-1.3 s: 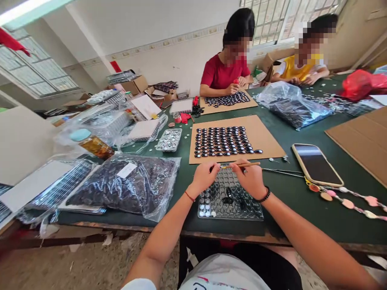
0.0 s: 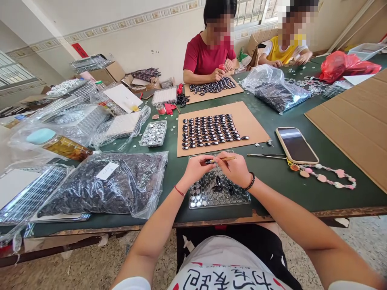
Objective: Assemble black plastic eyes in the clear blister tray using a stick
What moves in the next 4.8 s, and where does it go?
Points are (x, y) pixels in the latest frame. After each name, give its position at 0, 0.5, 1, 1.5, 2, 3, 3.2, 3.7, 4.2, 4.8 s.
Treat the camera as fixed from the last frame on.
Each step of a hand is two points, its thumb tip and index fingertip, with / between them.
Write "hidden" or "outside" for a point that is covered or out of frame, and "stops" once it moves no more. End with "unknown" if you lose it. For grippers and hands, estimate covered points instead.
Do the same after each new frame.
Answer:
wooden stick: (225, 159) (227, 143) (219, 138) (250, 120) (240, 126) (214, 152) (219, 149) (222, 145) (232, 139) (238, 136)
black oval plastic eye: (209, 162) (214, 163) (209, 155) (245, 136) stops
left hand: (216, 166)/(216, 160) (221, 166)/(219, 163) (217, 160)/(212, 147) (200, 151)/(200, 147) (197, 151)/(198, 149) (202, 155)/(200, 161) (198, 150)/(198, 157) (207, 154)/(206, 150) (181, 142)/(184, 141) (230, 185)/(223, 179)
right hand: (216, 159)/(216, 163) (224, 142)/(224, 155) (212, 157)/(217, 151) (248, 129)/(248, 128) (234, 125)/(228, 136) (209, 154)/(209, 156) (213, 150)/(211, 153) (217, 145)/(215, 150) (231, 134)/(225, 139) (233, 131)/(228, 138)

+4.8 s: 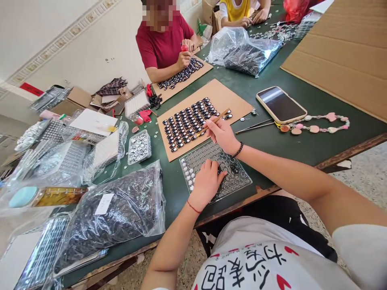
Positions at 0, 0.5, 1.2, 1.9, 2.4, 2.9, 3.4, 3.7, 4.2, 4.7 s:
wooden stick: (215, 121) (213, 121) (215, 120) (206, 143) (206, 144) (201, 133) (218, 97) (225, 97) (223, 101) (209, 108)
black oval plastic eye: (233, 168) (218, 163) (198, 155) (194, 157) (193, 158) (192, 157) (217, 126) (228, 113) stops
black oval plastic eye: hidden hidden (195, 163) hidden hidden hidden (198, 161) (188, 158) (181, 161) (172, 155)
left hand: (227, 172)/(219, 168) (233, 170)/(233, 160) (198, 152)/(201, 152) (203, 156)/(201, 149) (203, 155)/(202, 150) (202, 153)/(200, 149) (199, 156)/(198, 147) (191, 155)/(189, 146) (183, 154)/(180, 148) (170, 151)/(168, 149)
right hand: (207, 118)/(206, 127) (206, 118)/(206, 127) (209, 117)/(206, 130) (200, 145)/(202, 150) (200, 149)/(201, 151) (197, 140)/(201, 143) (216, 111)/(212, 110) (228, 104)/(225, 104) (226, 107)/(226, 107) (203, 110)/(202, 125)

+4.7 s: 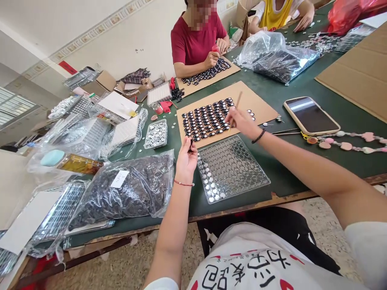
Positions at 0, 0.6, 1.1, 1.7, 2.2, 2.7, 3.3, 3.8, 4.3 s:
wooden stick: (236, 105) (214, 147) (220, 141) (224, 136) (223, 137) (233, 131) stops
black oval plastic eye: (190, 145) (196, 146) (201, 146) (204, 148) (204, 148) (208, 151) stops
left hand: (190, 140)/(188, 138) (194, 142)/(195, 142) (207, 142)/(208, 142) (211, 144)/(211, 149) (211, 144)/(211, 148) (214, 147)/(216, 145) (218, 151)/(219, 148) (165, 142)/(170, 145) (217, 150)/(217, 149)
right hand: (231, 106)/(225, 121) (210, 151)/(208, 152) (218, 143)/(214, 144) (218, 139)/(220, 141) (218, 141)/(220, 143) (223, 136)/(224, 138) (225, 138)/(226, 143) (227, 134)/(229, 138) (225, 137)/(226, 140)

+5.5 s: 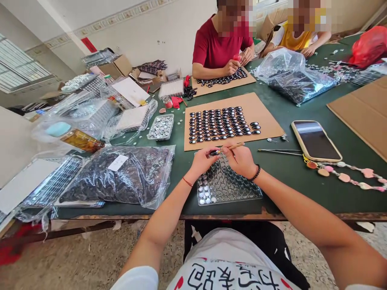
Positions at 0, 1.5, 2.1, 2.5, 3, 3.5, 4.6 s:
wooden stick: (231, 147) (224, 141) (243, 111) (257, 107) (260, 103) (215, 139) (224, 155)
black oval plastic eye: (213, 153) (214, 148) (241, 129) (254, 121) (254, 122) (250, 126) (250, 126)
black oval plastic eye: hidden hidden (208, 157) (213, 152) (208, 152) (193, 143) hidden
left hand: (220, 156)/(220, 150) (220, 149)/(220, 146) (213, 149)/(212, 147) (216, 153)/(218, 148) (210, 148)/(214, 146) (193, 137)/(193, 141) (216, 157)/(216, 157)
right hand: (224, 148)/(222, 150) (220, 148)/(219, 146) (239, 124)/(236, 122) (256, 117)/(254, 116) (258, 106)/(256, 109) (208, 143)/(209, 149) (221, 160)/(220, 158)

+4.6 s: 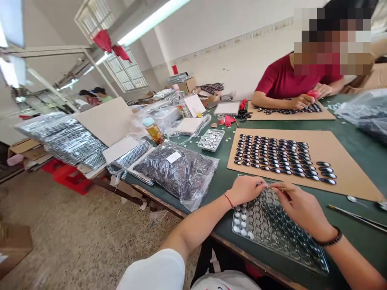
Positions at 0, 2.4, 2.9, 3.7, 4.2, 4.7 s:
wooden stick: (281, 188) hidden (300, 183) (295, 185) (292, 193) (296, 180)
left hand: (267, 185)/(266, 186) (277, 189)/(274, 187) (276, 192)/(275, 183) (275, 188)/(275, 181) (274, 188)/(275, 185) (281, 194)/(278, 183)

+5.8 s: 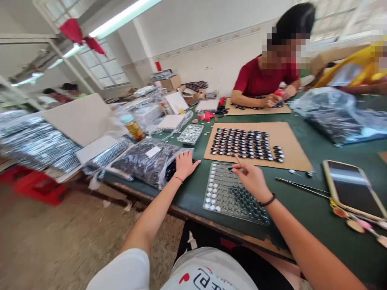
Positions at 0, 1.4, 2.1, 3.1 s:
wooden stick: (238, 161) (282, 132) (252, 128) (255, 157)
black oval plastic eye: (232, 169) (279, 143) hidden (273, 141)
left hand: (198, 161)/(193, 153) (219, 155)/(221, 153) (215, 147)/(215, 146) (221, 152)/(222, 154)
right hand: (235, 169)/(234, 169) (279, 140)/(278, 140) (248, 128)/(242, 138) (245, 157)/(245, 164)

